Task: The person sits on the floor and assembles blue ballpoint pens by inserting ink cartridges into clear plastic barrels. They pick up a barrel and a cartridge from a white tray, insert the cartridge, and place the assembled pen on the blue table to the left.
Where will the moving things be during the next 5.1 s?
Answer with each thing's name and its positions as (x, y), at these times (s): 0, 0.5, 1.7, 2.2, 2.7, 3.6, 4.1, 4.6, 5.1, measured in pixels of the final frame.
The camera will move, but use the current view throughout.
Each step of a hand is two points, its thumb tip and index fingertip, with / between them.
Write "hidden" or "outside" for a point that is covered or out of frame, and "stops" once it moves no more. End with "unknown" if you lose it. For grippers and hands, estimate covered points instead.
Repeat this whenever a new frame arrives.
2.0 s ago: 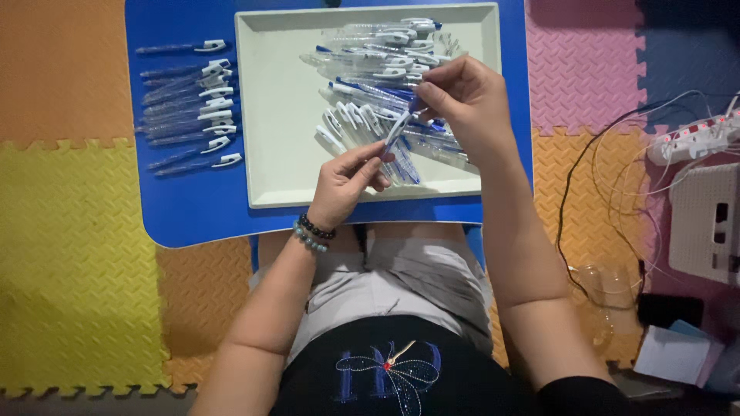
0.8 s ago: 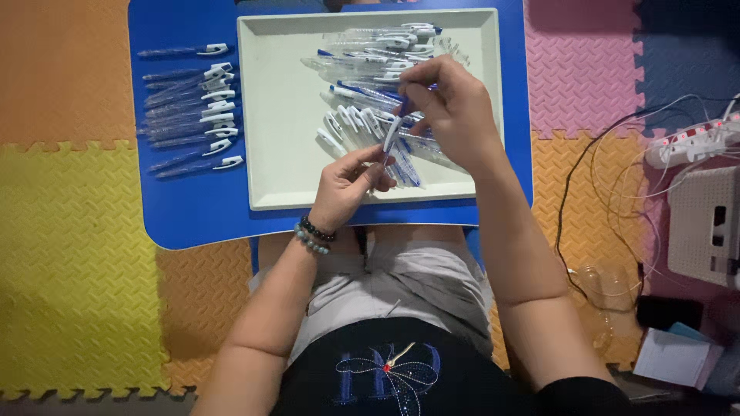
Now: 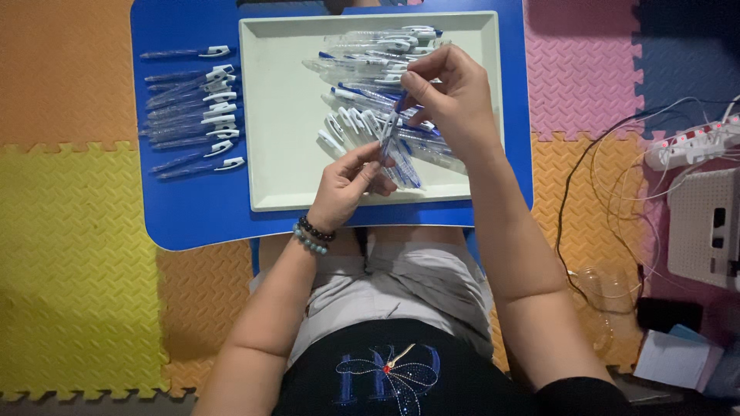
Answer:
blue pen plunger: (401, 102) (403, 103) (394, 107) (392, 110) (393, 111) (404, 114) stops
left hand: (376, 167)/(382, 144) (378, 168)/(385, 146) (389, 179)/(389, 144) (386, 177)/(392, 147) (389, 176)/(392, 147) (389, 177)/(388, 146) (384, 171)/(389, 145) stops
right hand: (401, 77)/(411, 73) (405, 84)/(404, 73) (386, 86)/(398, 79) (384, 94)/(389, 86) (386, 92)/(395, 91) (404, 98)/(406, 94) (400, 108)/(408, 105) (404, 113)/(403, 112) (405, 115)/(402, 113)

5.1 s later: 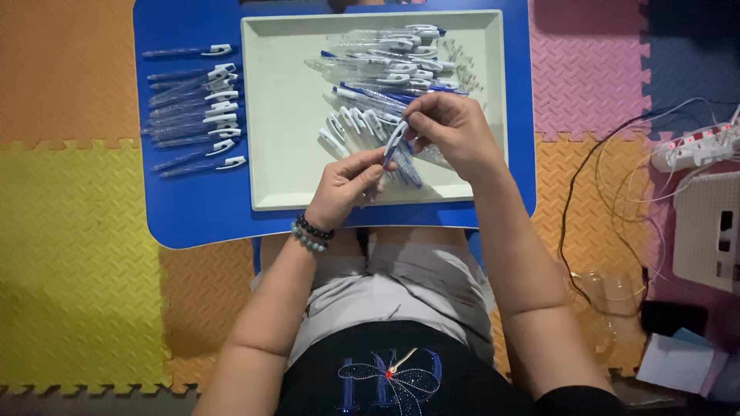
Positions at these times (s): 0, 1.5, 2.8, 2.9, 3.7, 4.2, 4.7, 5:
clear pen barrel with white clip: (385, 159) (388, 167) (186, 175) stops
clear pen barrel with white clip: (336, 150) (336, 150) (336, 150) (336, 150) (323, 149) (346, 166) (345, 159) (344, 155)
small metal spring: hidden hidden (478, 137) (477, 135) (468, 118) (434, 106) (385, 124) (380, 128)
left hand: (381, 167)/(390, 148) (385, 173)/(392, 154) (292, 168)/(296, 144) (330, 161)/(327, 137) (318, 146)/(306, 123) (350, 135)/(347, 123) (377, 131)/(381, 125) (373, 130)/(376, 126)
right hand: (407, 115)/(404, 113) (413, 123)/(415, 121) (478, 139)/(480, 135) (470, 133)/(471, 129) (476, 128)/(467, 114) (432, 116)/(433, 99) (388, 147)/(388, 122) (409, 123)/(405, 104)

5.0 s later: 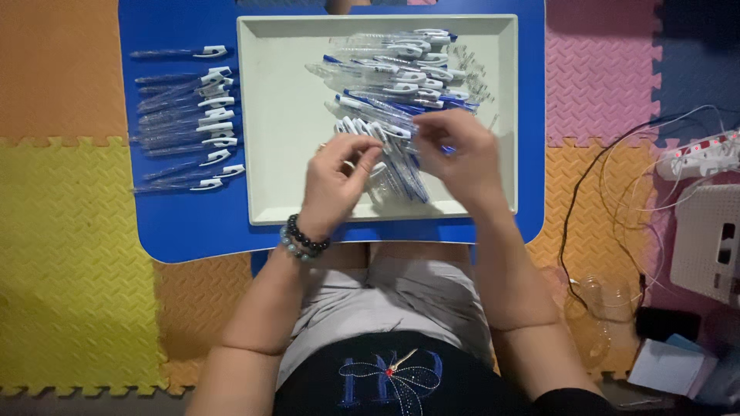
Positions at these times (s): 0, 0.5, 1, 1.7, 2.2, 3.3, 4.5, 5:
clear pen barrel with white clip: (350, 180) (355, 176) (359, 171) (371, 171) (344, 141) (364, 152) (380, 175) (380, 174)
small metal spring: (387, 143) (380, 149) (400, 133) (400, 134) hidden hidden hidden hidden
blue ink cartridge: hidden hidden hidden hidden (460, 133) (472, 127) (417, 134) (391, 153)
left hand: (379, 146)/(382, 141) (378, 157)/(379, 150) (373, 170)/(371, 156) (383, 167)/(381, 153) (348, 148)/(347, 125) (367, 164)/(366, 142) (382, 183)/(388, 163) (382, 176)/(387, 159)
right hand: (417, 138)/(414, 119) (382, 153)/(385, 144) (403, 133)/(413, 120) (405, 132)/(407, 125) (469, 136)/(469, 131) (477, 125)/(482, 115) (433, 99)/(449, 74) (406, 123)/(411, 117)

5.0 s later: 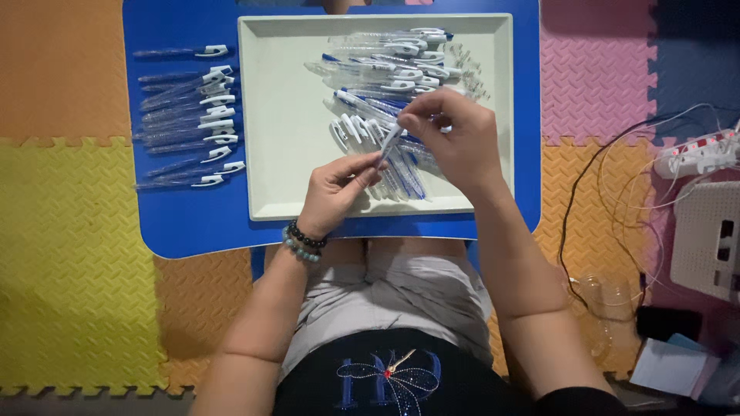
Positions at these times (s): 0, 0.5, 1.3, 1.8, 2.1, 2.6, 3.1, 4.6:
clear pen barrel with white clip: (376, 164) (365, 150) (367, 151) (366, 148) (368, 150) (367, 151) (371, 158) (375, 163)
blue ink cartridge: (387, 147) (367, 141) (369, 140) (368, 139) (370, 143) hidden hidden hidden
blue pen plunger: hidden (435, 145) (420, 145) (412, 145) (418, 145) (387, 163) (406, 120) (402, 121)
left hand: (379, 170)/(383, 153) (367, 164)/(368, 144) (366, 164)/(368, 143) (365, 165)/(364, 138) (368, 167)/(369, 139) (371, 166)/(370, 144) (372, 169)/(373, 148) (371, 174)/(380, 155)
right hand: (401, 116)/(406, 110) (468, 109)/(475, 102) (419, 157)/(422, 156) (414, 159)/(421, 155) (419, 160)/(428, 158) (405, 174)/(398, 159) (424, 130)/(424, 117) (407, 105)/(407, 90)

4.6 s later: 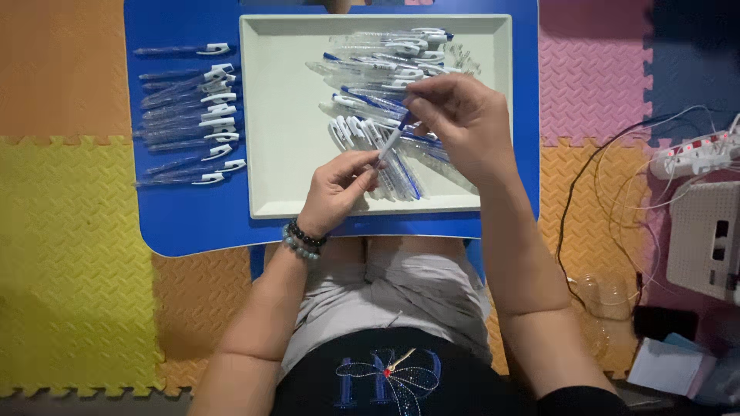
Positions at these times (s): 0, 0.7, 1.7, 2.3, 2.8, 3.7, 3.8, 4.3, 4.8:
blue pen plunger: (405, 119) (405, 114) (405, 113) (406, 112) (406, 112) (369, 112) (368, 112) (374, 110) (387, 110)
right hand: (409, 104)/(409, 88) (415, 106)/(404, 97) (413, 104)/(402, 93) (415, 99)/(404, 91) (415, 97)/(403, 89) (366, 98)/(355, 88) (367, 95)/(352, 85) (381, 98)/(362, 93) (393, 97)/(386, 94)

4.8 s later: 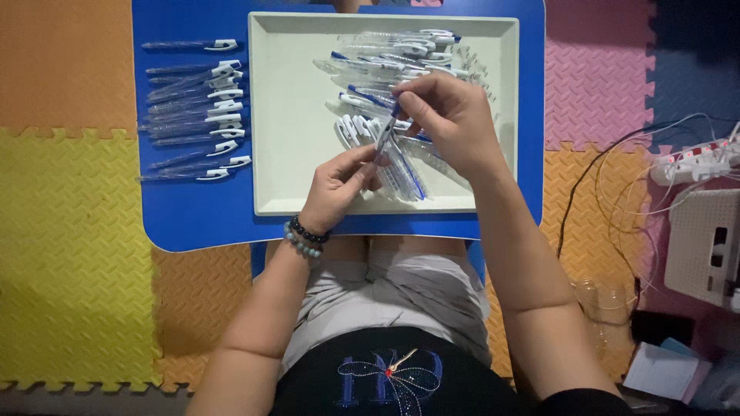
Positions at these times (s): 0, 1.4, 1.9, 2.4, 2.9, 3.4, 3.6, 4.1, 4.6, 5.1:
clear pen barrel with white clip: (377, 156) (190, 115) (196, 116) stops
clear pen barrel with white clip: hidden (357, 158) (357, 158) (336, 147) (307, 140) (388, 167) (388, 168) (386, 162) (385, 146) (384, 158)
clear pen barrel with white clip: hidden (366, 154) (366, 154) (346, 141) (335, 132) stops
small metal spring: (494, 148) hidden (494, 135) (491, 140) (473, 129) (420, 133) (418, 136) hidden hidden hidden
blue ink cartridge: hidden hidden hidden hidden hidden hidden hidden (457, 124) (448, 143) (477, 138)
left hand: (372, 167)/(382, 146) (174, 120)/(183, 106) (317, 142)/(315, 121) (353, 164)/(331, 119) (308, 147)/(299, 122) (394, 170)/(393, 152) (395, 173)/(394, 154) (390, 171)/(389, 151) (385, 159)/(384, 135) (386, 166)/(385, 142)
right hand: (402, 96)/(395, 94) (469, 119)/(471, 108) (499, 134)/(500, 129) (491, 145)/(497, 141) (470, 139)/(473, 129) (419, 130)/(428, 121) (419, 131)/(425, 123) (482, 114)/(486, 106) (454, 154)/(457, 147) (508, 114)/(517, 116)

